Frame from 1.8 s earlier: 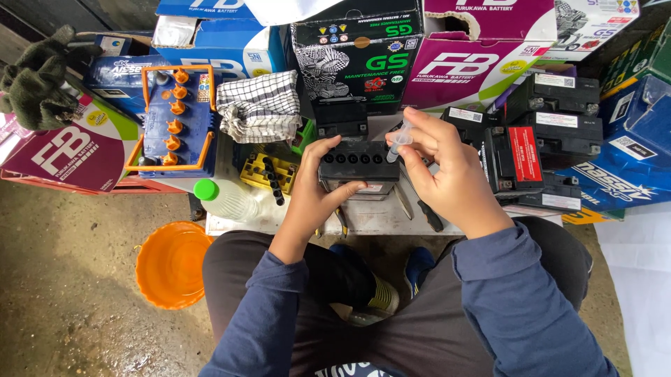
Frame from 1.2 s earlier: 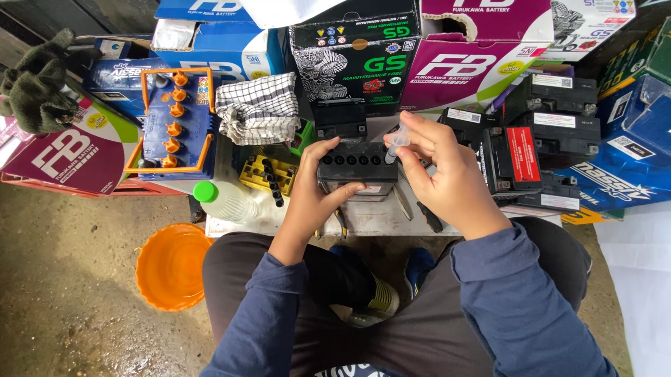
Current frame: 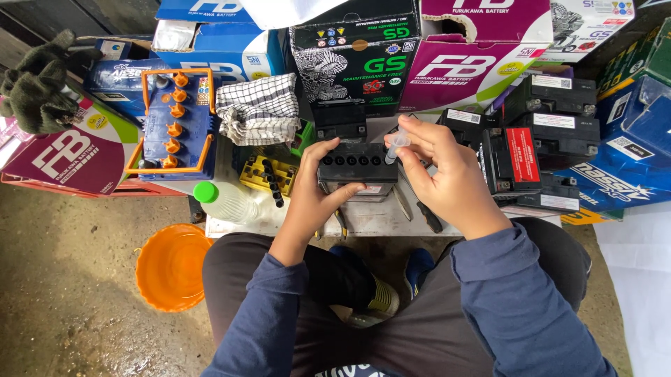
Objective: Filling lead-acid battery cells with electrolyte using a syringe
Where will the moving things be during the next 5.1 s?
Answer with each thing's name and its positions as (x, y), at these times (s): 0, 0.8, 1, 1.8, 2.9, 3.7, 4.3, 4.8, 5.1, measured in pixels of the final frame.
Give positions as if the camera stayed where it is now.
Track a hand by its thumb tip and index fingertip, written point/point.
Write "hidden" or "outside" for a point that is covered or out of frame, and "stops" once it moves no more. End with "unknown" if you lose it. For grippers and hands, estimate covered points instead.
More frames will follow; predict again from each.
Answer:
clear plastic syringe: (398, 142) (398, 143) (398, 144) (396, 144) (396, 144) (396, 144) (400, 143) (411, 135) (436, 130)
right hand: (401, 153)/(404, 122) (401, 154)/(402, 125) (400, 152)/(397, 124) (401, 152)/(396, 128) (402, 149)/(396, 130) (391, 149)/(394, 134) (395, 146)/(402, 127) (413, 136)/(424, 112) (447, 119)/(455, 95)

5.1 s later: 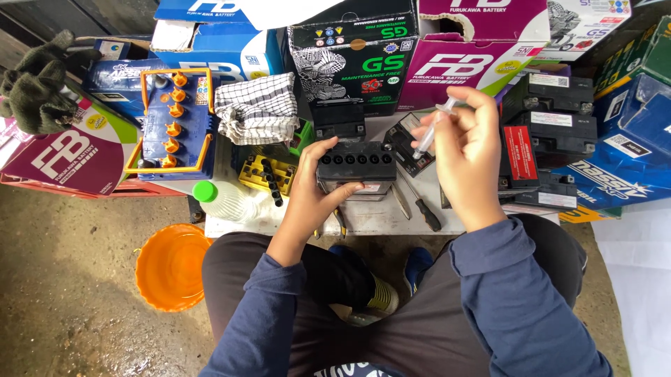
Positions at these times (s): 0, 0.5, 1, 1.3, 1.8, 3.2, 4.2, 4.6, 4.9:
clear plastic syringe: (433, 128) (410, 145) (321, 200) (256, 249) (194, 302) (193, 270) (189, 268) (187, 264) (188, 259)
left hand: (362, 188)/(334, 139) (354, 188)/(304, 130) (306, 223)/(275, 177) (264, 255)/(239, 225) (199, 301)/(187, 282) (148, 305)/(140, 305) (164, 293)/(161, 282) (192, 275)/(183, 260) (200, 267)/(194, 260)
right hand: (444, 117)/(451, 94) (418, 124)/(420, 109) (320, 201)/(317, 181) (263, 259)/(257, 252) (195, 312)/(187, 303) (199, 280)/(202, 276) (198, 274)/(201, 271) (196, 267)/(200, 265) (194, 264)/(199, 262)

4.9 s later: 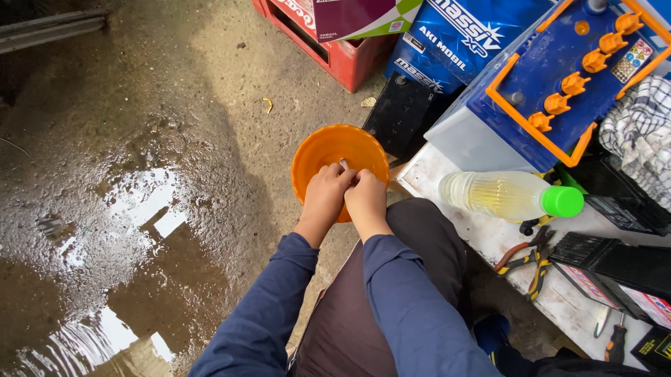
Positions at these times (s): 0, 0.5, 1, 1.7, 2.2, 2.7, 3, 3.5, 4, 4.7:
clear plastic syringe: (347, 171) (348, 164) (351, 163) (345, 167) (345, 166) (346, 169) (346, 168) (348, 170) (350, 170) (398, 204)
left hand: (350, 186)/(353, 177) (346, 177)/(353, 165) (346, 173)/(351, 159) (345, 175)/(349, 170) (346, 173)/(348, 168) (346, 174)/(349, 169) (345, 176)/(349, 168) (344, 174)/(348, 167) (343, 176)/(347, 156) (385, 200)/(392, 189)
right hand: (353, 183)/(353, 182) (358, 170)/(364, 166) (351, 167)/(357, 162) (352, 173)/(354, 170) (354, 174)/(356, 172) (355, 178)/(357, 175) (355, 181)/(357, 179) (357, 187)/(358, 186) (362, 194)/(364, 192) (419, 222)/(420, 212)

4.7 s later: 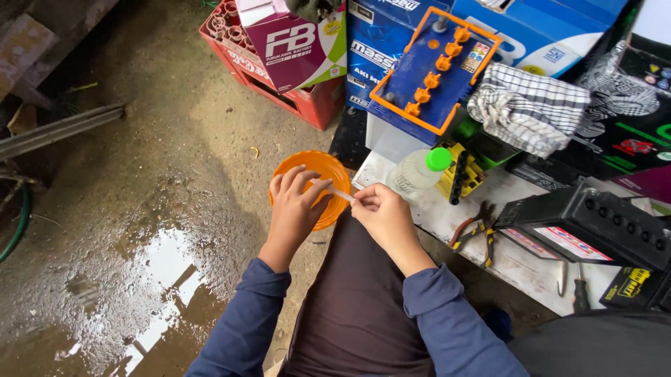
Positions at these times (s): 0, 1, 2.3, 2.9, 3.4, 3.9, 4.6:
clear plastic syringe: (338, 194) (492, 228) outside outside outside outside outside
left hand: (329, 194)/(330, 183) (493, 235)/(509, 216) (624, 189)/(634, 190) (618, 185)/(633, 190) (617, 184)/(643, 183) (646, 185)/(647, 192) (631, 181)/(642, 194)
right hand: (354, 204)/(357, 197) (472, 230)/(480, 207) outside outside outside outside outside

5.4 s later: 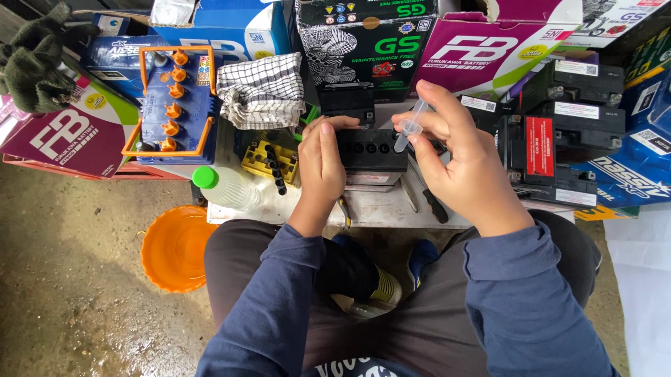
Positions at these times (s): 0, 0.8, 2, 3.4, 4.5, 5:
clear plastic syringe: (411, 126) (411, 127) (409, 128) (408, 130) (412, 123) (416, 111)
right hand: (413, 135)/(418, 87) (415, 137)/(416, 91) (414, 137)/(413, 95) (410, 138)/(411, 103) (421, 115)/(394, 123) (419, 111)/(397, 133)

